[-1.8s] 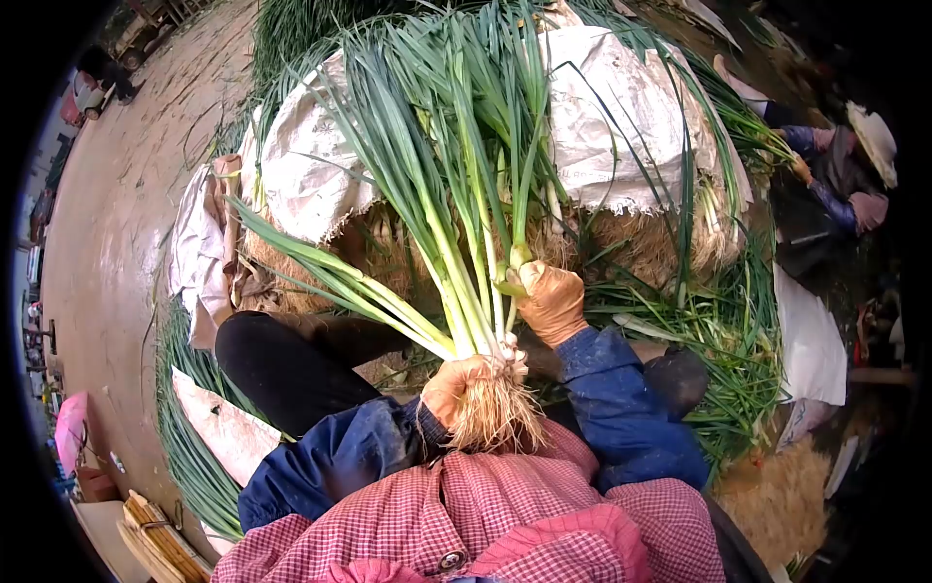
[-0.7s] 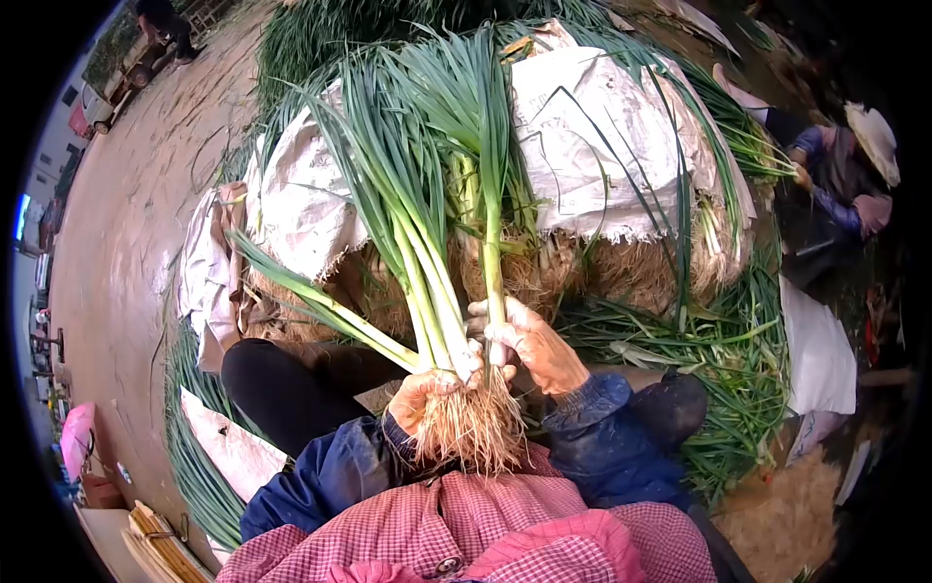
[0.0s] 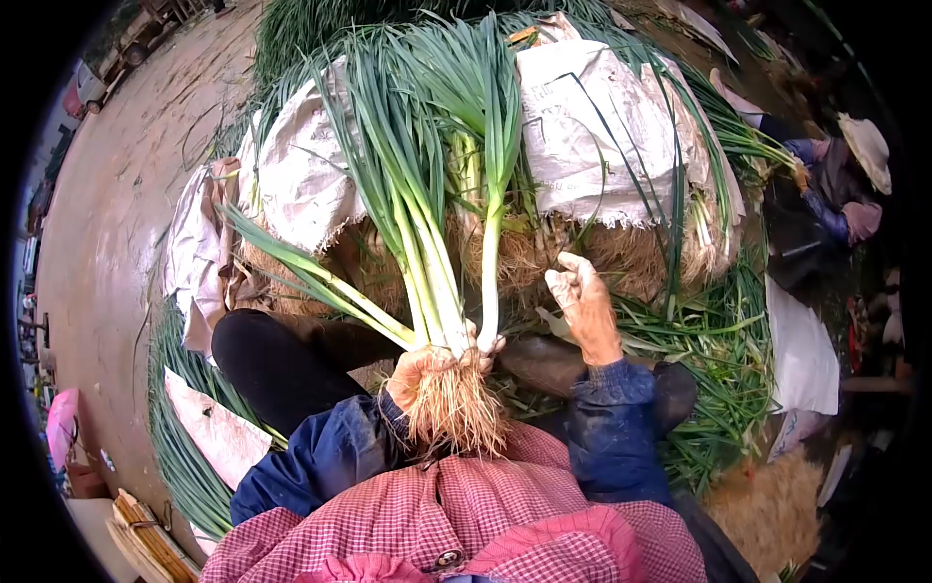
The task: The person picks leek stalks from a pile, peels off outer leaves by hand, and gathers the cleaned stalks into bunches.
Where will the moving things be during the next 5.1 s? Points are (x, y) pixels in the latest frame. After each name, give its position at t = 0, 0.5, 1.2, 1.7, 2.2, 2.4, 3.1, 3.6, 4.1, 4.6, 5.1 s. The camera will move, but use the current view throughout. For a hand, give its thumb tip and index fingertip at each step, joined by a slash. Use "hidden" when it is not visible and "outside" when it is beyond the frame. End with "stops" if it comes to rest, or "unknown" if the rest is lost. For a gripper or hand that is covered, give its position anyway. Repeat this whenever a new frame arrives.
bunch of leeks: (415, 226) (410, 231) (414, 232) (415, 240) (389, 206) (401, 209) (349, 215) (355, 235) (379, 236) (388, 223) (405, 214)
single leek stalk: (494, 211) (490, 205) (492, 213) (471, 212) hidden hidden hidden hidden hidden hidden hidden
few leek stalks: hidden hidden hidden hidden (504, 172) (504, 172) (488, 134) (443, 200) (455, 209) (470, 214) (471, 200)
left hand: (450, 360)/(477, 330) (441, 355)/(470, 323) (428, 360)/(469, 324) (436, 367)/(488, 326) (403, 366)/(451, 292) (421, 372)/(458, 324) (371, 389)/(412, 336) (387, 379)/(425, 334) (406, 374)/(445, 336) (399, 370)/(442, 333) (417, 360)/(461, 322)
right hand: (553, 268)/(556, 252) (616, 294)/(628, 281) (499, 315)/(487, 332) (587, 311)/(575, 316) (558, 260)/(556, 254) (538, 235)/(544, 229) (495, 195)/(502, 186) (452, 203)/(453, 205) (511, 272)/(495, 264) (473, 260)/(444, 281) (568, 266)/(560, 241)

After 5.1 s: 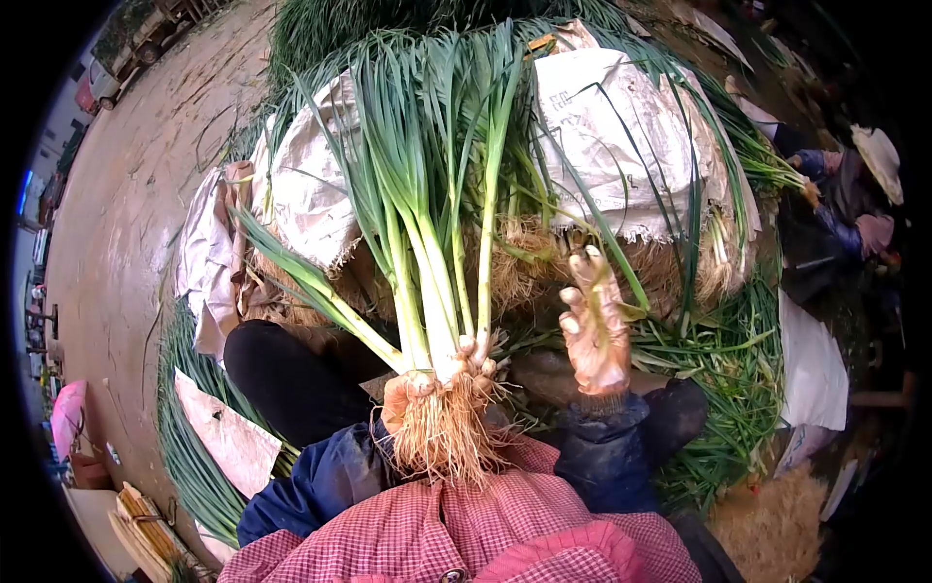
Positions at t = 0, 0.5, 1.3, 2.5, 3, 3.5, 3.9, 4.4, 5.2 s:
bunch of leeks: (421, 236) (428, 234) (431, 248) (414, 257) (414, 255) (429, 247) (381, 252) (53, 413) hidden
few leek stalks: (488, 219) (497, 228) (511, 235) (534, 207) (469, 213) hidden hidden hidden hidden
left hand: (430, 385)/(476, 347) (445, 379)/(482, 341) (453, 380)/(481, 351) (435, 381)/(479, 338) (419, 353)/(447, 349) (412, 381)/(484, 362) (328, 318)/(408, 291) unknown
right hand: (585, 291)/(577, 265) (554, 313)/(546, 317) (492, 341)/(493, 339) (519, 275)/(507, 283) (461, 330)/(448, 327) (470, 350)/(440, 361) (649, 419)/(625, 407) (309, 270)/(319, 235) (473, 360)/(473, 346)

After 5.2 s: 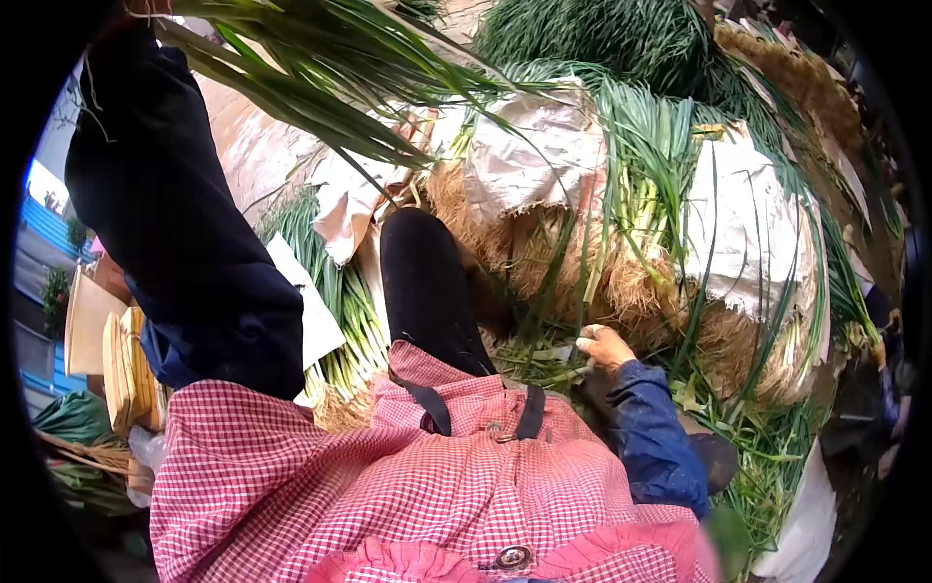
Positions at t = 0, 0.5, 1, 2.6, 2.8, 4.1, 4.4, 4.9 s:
bunch of leeks: (248, 36) (152, 254) (245, 387) hidden hidden hidden hidden hidden
bunch of leeks: hidden hidden hidden hidden hidden hidden (654, 187) (593, 210)
left hand: outside (118, 234)/(138, 213) (272, 418)/(283, 415) (609, 260)/(612, 259) (611, 261)/(611, 257) (571, 314)/(578, 306) (599, 346)/(605, 341) (573, 283)/(569, 267)
right hand: (576, 341)/(579, 332) (601, 345)/(601, 347) (585, 329)/(587, 331) (802, 449)/(812, 443) (691, 276)/(713, 267) (735, 425)/(732, 411) (664, 238)/(678, 246) (573, 242)/(575, 247)

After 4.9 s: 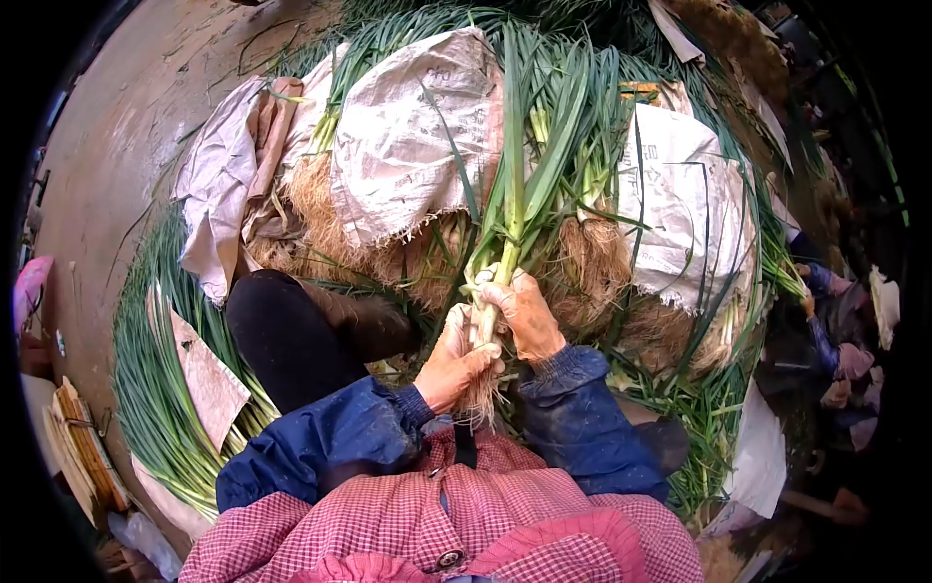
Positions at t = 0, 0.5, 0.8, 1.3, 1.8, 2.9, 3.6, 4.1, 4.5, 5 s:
bunch of leeks: (513, 233) (517, 250) (483, 249) (479, 250) (484, 243) (458, 250) (497, 249) (490, 264) (508, 251) (491, 255)
single leek stalk: hidden hidden hidden hidden (551, 263) (551, 263) (551, 263) (551, 263) (557, 280) (525, 264)
left hand: (496, 345)/(487, 317) (487, 346)/(489, 322) (466, 359)/(482, 348) (461, 343)/(476, 348) (459, 332)/(468, 345) (452, 333)/(478, 345) (485, 350)/(491, 354) (483, 367)/(500, 364) (503, 357)/(499, 349) (479, 359)/(478, 333)
right hand: (488, 280)/(490, 280) (569, 317)/(554, 310) (517, 285)/(509, 288) (538, 334)/(531, 328) (581, 310)/(561, 305) (489, 306)/(476, 305) (496, 337)/(485, 333) (544, 312)/(550, 308) (540, 323)/(533, 318) (487, 330)/(479, 320)

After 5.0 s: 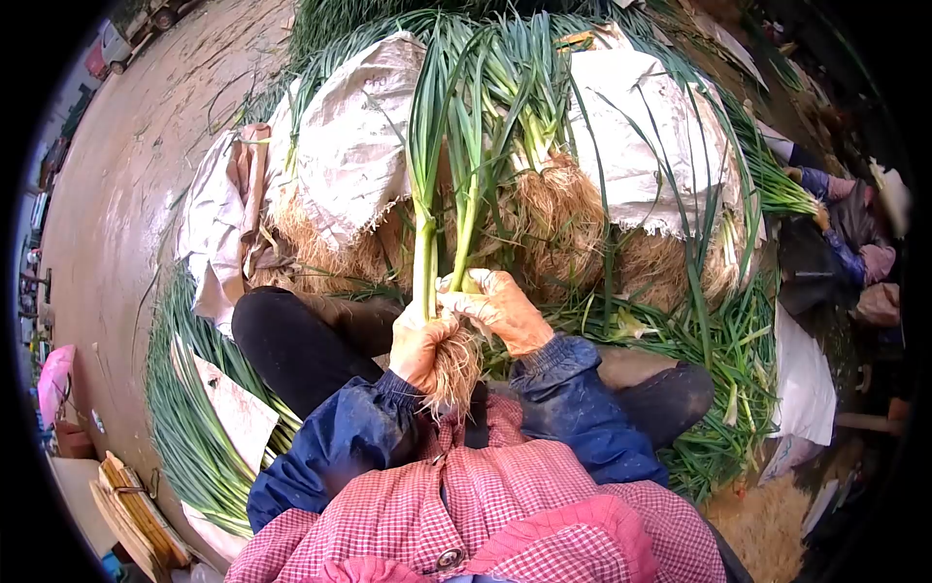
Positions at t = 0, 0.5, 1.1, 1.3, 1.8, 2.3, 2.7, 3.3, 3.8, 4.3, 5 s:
bunch of leeks: (441, 219) (447, 221) (450, 220) (454, 219) (439, 194) (418, 205) (412, 213) (391, 142) (417, 183) (444, 196) (450, 186)
single leek stalk: (470, 216) (469, 221) (483, 217) (485, 222) (470, 197) (491, 195) (476, 198) (406, 138) hidden hidden hidden
left hand: (456, 319)/(450, 294) (469, 314)/(460, 294) (474, 320)/(466, 304) (479, 320)/(468, 303) (458, 308)/(454, 297) (451, 301)/(450, 297) (442, 310)/(452, 308) (409, 230)/(423, 219) (458, 282)/(461, 264) (479, 309)/(476, 292) (479, 304)/(474, 284)
right hand: (452, 287)/(445, 281) (481, 270)/(481, 265) (508, 267)/(500, 275) (477, 272)/(476, 275) (627, 304)/(647, 274) (484, 255)/(466, 266) (485, 256)/(477, 263) (482, 255)/(494, 253) (501, 162)/(516, 163) (478, 213)/(476, 219) (496, 275)/(493, 279)

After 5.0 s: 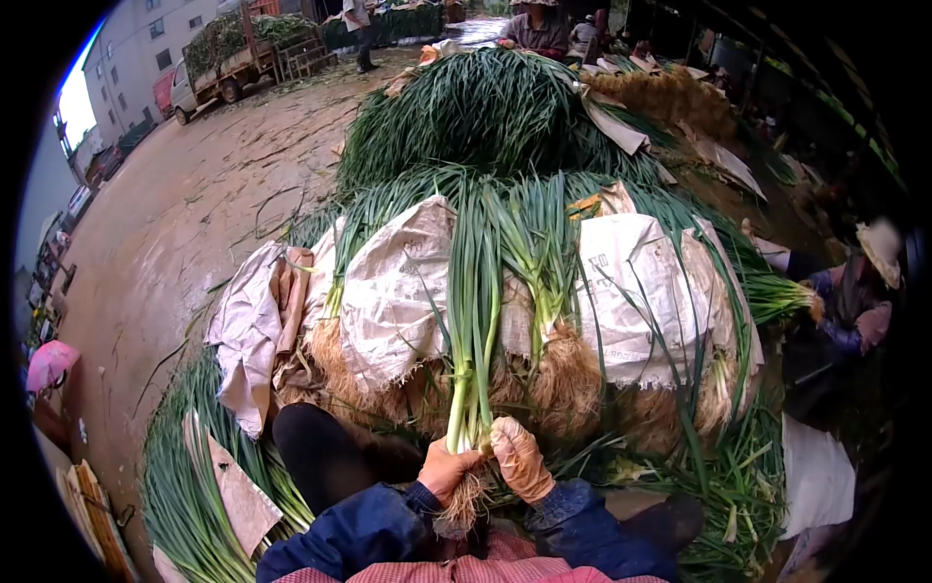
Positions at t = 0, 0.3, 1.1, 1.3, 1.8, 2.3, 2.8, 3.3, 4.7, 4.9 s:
bunch of leeks: (469, 357) (464, 369) (452, 378) (463, 376) (466, 381) (468, 377) (466, 382) (476, 383) (466, 388) (475, 388)
left hand: (484, 453)/(482, 437) (473, 446)/(480, 434) (457, 453)/(469, 458) (480, 466)/(484, 461) (475, 464)/(485, 455) (470, 446)/(485, 451) (466, 450)/(485, 457) (491, 455)/(502, 448) (491, 472)/(482, 456) (501, 473)/(492, 456)
right hand: (499, 433)/(497, 435) (635, 433)/(618, 434) (473, 396)/(471, 393) (482, 400)/(491, 401) (511, 403)/(491, 406) (516, 415)/(505, 416) (509, 423)/(493, 430) (708, 465)/(718, 454) (580, 410)/(583, 406) (547, 429)/(560, 390)

